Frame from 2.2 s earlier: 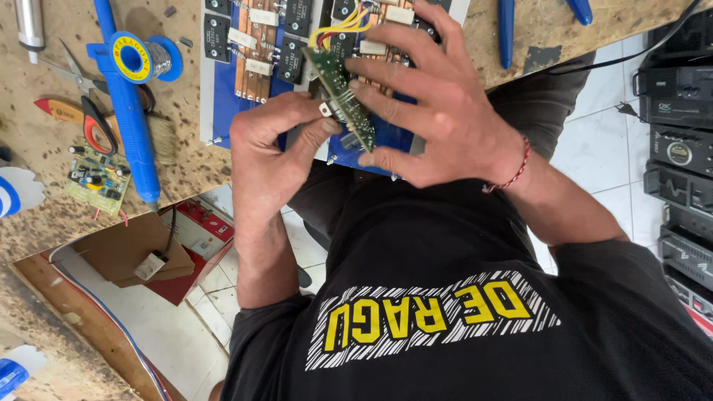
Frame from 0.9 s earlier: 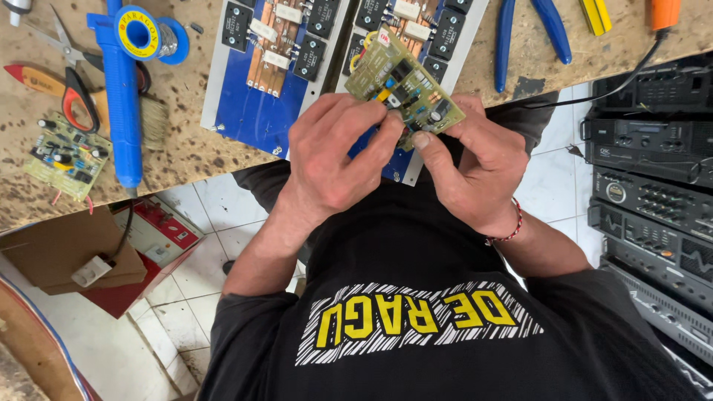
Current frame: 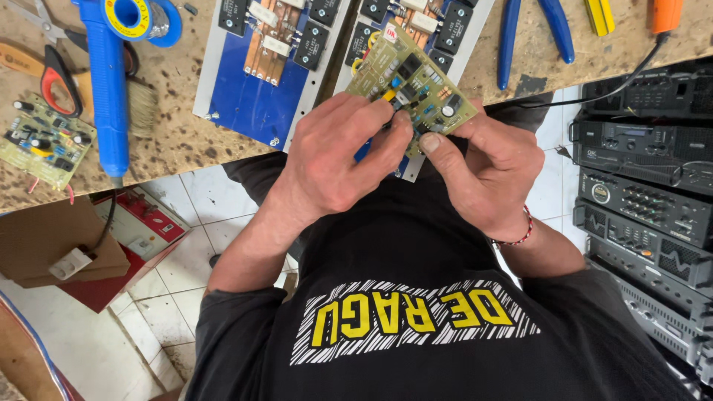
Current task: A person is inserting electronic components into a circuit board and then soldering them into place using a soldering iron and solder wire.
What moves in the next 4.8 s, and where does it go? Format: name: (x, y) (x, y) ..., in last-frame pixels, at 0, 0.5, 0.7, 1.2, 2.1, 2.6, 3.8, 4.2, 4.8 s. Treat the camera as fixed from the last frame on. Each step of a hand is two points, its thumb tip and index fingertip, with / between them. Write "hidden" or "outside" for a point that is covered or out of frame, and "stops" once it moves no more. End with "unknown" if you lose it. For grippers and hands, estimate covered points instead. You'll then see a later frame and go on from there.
green circuit board with yellow and red wires: (412, 87) (415, 99) (415, 105) (416, 113) (398, 104) (397, 102) (399, 110) (393, 112) (383, 107)
left hand: (399, 119)/(405, 123) (404, 146)/(401, 148) (403, 147)/(393, 157) (407, 145)/(413, 144) (370, 141)/(371, 144) (374, 141)/(369, 140) (379, 145)/(366, 144) (378, 149)/(362, 138) (362, 118)/(372, 107)
right hand: (428, 134)/(432, 125) (427, 151)/(433, 139) (427, 152)/(434, 146) (429, 162)/(439, 152) (429, 157)/(434, 154) (429, 158)/(435, 145) (425, 162)/(428, 151) (411, 156)/(414, 145) (397, 128)/(391, 120)

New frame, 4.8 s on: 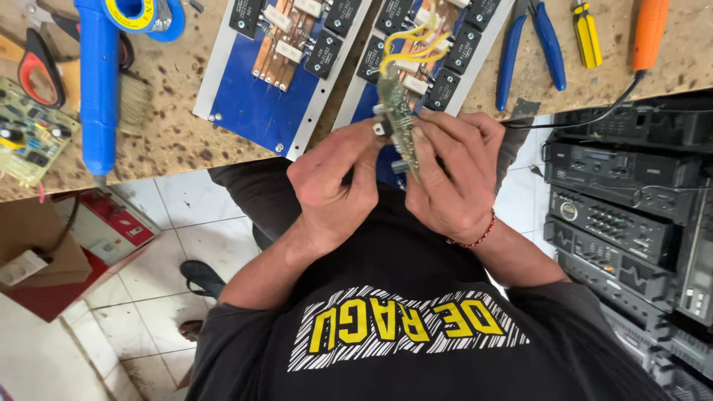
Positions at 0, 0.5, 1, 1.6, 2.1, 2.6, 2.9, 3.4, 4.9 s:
green circuit board with yellow and red wires: (398, 123) (378, 114) (377, 113) (372, 110) (355, 111) (335, 102) (324, 91) (322, 94) (318, 91)
orange-handled soldering iron: (649, 31) (649, 31) hidden hidden hidden hidden (513, 161) (486, 151) (474, 158)
left hand: (375, 131)/(387, 122) (367, 132)/(374, 124) (364, 124)/(365, 115) (382, 159)/(350, 115) (348, 147)/(338, 113) (333, 145)/(312, 107) (327, 138)/(286, 97) (327, 139)/(280, 101) (324, 132)/(279, 99)

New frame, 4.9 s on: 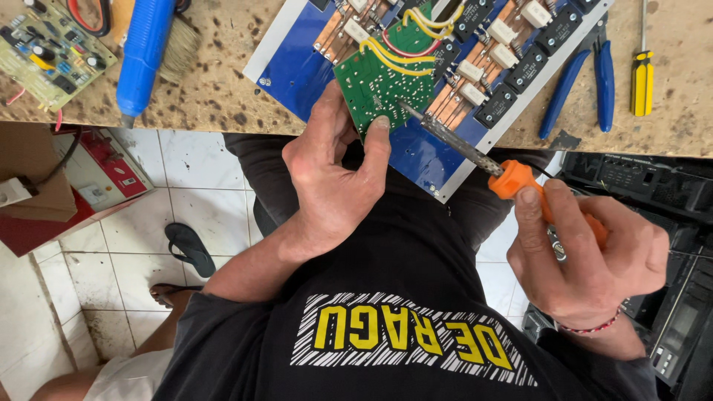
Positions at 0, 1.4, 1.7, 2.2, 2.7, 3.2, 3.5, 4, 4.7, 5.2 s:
green circuit board with yellow and red wires: (388, 78) (390, 80) (389, 79) (395, 77) (387, 67) (386, 67) (391, 73) (392, 73) (435, 102) (507, 137)
orange-handled soldering iron: (513, 179) (518, 179) (520, 178) (525, 182) (499, 182) (505, 172) (507, 176) (533, 178) outside outside
left hand: (381, 121)/(348, 77) (381, 121)/(359, 77) (382, 121)/(359, 76) (389, 124)/(352, 79) (385, 118)/(342, 78) (383, 118)/(353, 79) (384, 121)/(348, 71) (387, 118)/(369, 86) (404, 126)/(381, 91) (483, 151)/(497, 138)
right hand: (555, 211)/(522, 185) (560, 200)/(529, 185) (555, 193)/(535, 185) (564, 203)/(539, 192) (524, 197)/(513, 191) (527, 188)/(521, 184) (531, 191)/(522, 188) (557, 187)/(557, 187) outside (526, 152)/(531, 111)

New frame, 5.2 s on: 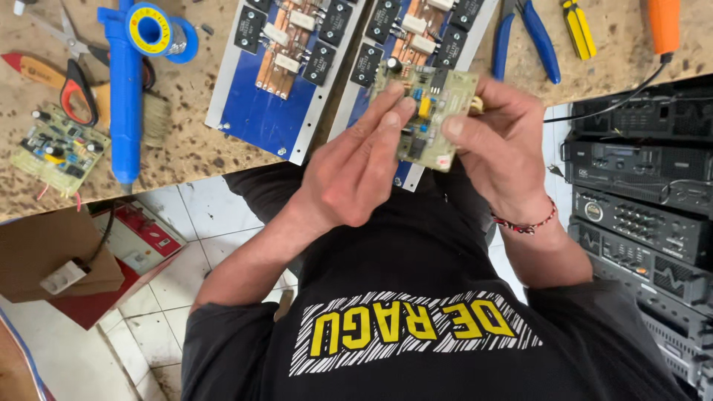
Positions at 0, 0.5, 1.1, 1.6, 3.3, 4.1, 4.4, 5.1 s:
green circuit board with yellow and red wires: (423, 115) (411, 131) (403, 151) (400, 153) (375, 100) (357, 104) (355, 107) (341, 99)
orange-handled soldering iron: (664, 22) (664, 22) (664, 22) (664, 22) (664, 22) outside outside (477, 149)
left hand: (406, 133)/(399, 118) (359, 168)/(347, 113) (380, 182)/(350, 125) (372, 182)/(350, 130) (370, 144)/(367, 117) (353, 126)/(338, 99) (350, 126)/(340, 92) (339, 119)/(328, 97)
right hand: (448, 123)/(446, 85) (435, 177)/(433, 148) (418, 173)/(427, 168) (414, 180)/(422, 173) (385, 178)/(389, 153) outside (658, 22)/(685, 7) (490, 167)/(501, 133)

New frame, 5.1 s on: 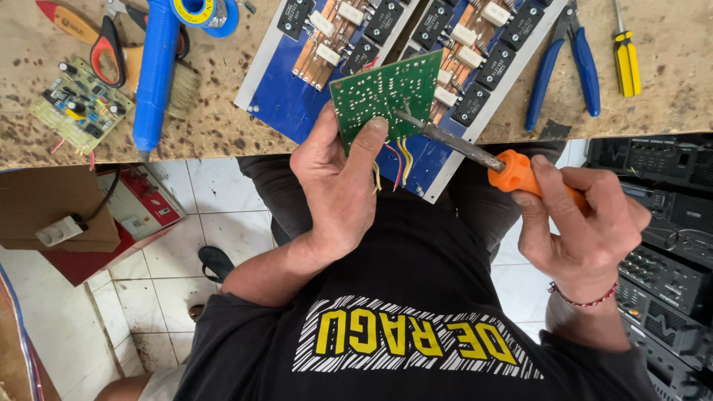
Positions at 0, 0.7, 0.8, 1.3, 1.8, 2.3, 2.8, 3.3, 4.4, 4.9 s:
green circuit board with yellow and red wires: (385, 100) (389, 100) (390, 101) (394, 104) (396, 104) (395, 103) (394, 101) (396, 103) (426, 118) (428, 117)
orange-handled soldering iron: (511, 172) (508, 161) (509, 159) (520, 146) (526, 149) (521, 152) (517, 150) (513, 154) (549, 150) (545, 158)
left hand: (379, 120)/(373, 96) (381, 122)/(371, 95) (382, 122)/(370, 90) (386, 123)/(378, 92) (387, 124)/(381, 103) (386, 122)/(378, 102) (388, 121)/(384, 103) (389, 124)/(379, 97) (406, 132)/(410, 93) (410, 130)/(409, 90)
right hand: (521, 191)/(538, 159) (524, 176)/(540, 149) (524, 172)/(540, 148) (541, 161)/(547, 129) (544, 165)/(557, 137) (538, 161)/(551, 141) (529, 160)/(541, 141) (528, 158)/(534, 144) (558, 158)/(566, 134) (556, 167)/(565, 143)

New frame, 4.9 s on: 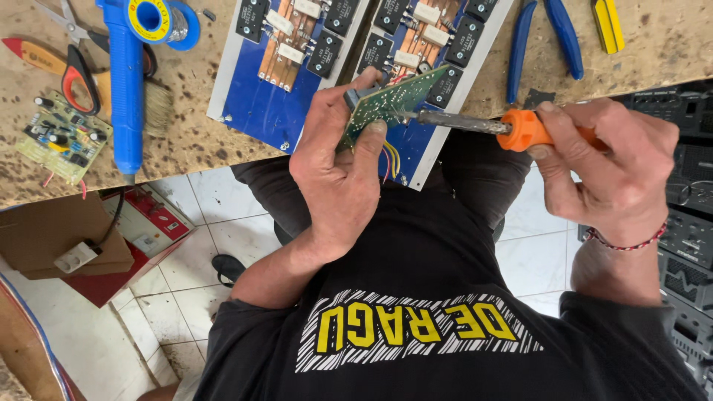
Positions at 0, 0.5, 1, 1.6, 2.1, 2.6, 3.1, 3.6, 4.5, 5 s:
right hand: (535, 137)/(543, 111) (533, 137)/(536, 109) (520, 142)/(521, 117) (523, 145)/(523, 122) (526, 149)/(533, 123) (525, 150)/(529, 124) (525, 154)/(531, 123) (550, 143)/(554, 119) (538, 146)/(552, 118) (539, 145)/(550, 119)

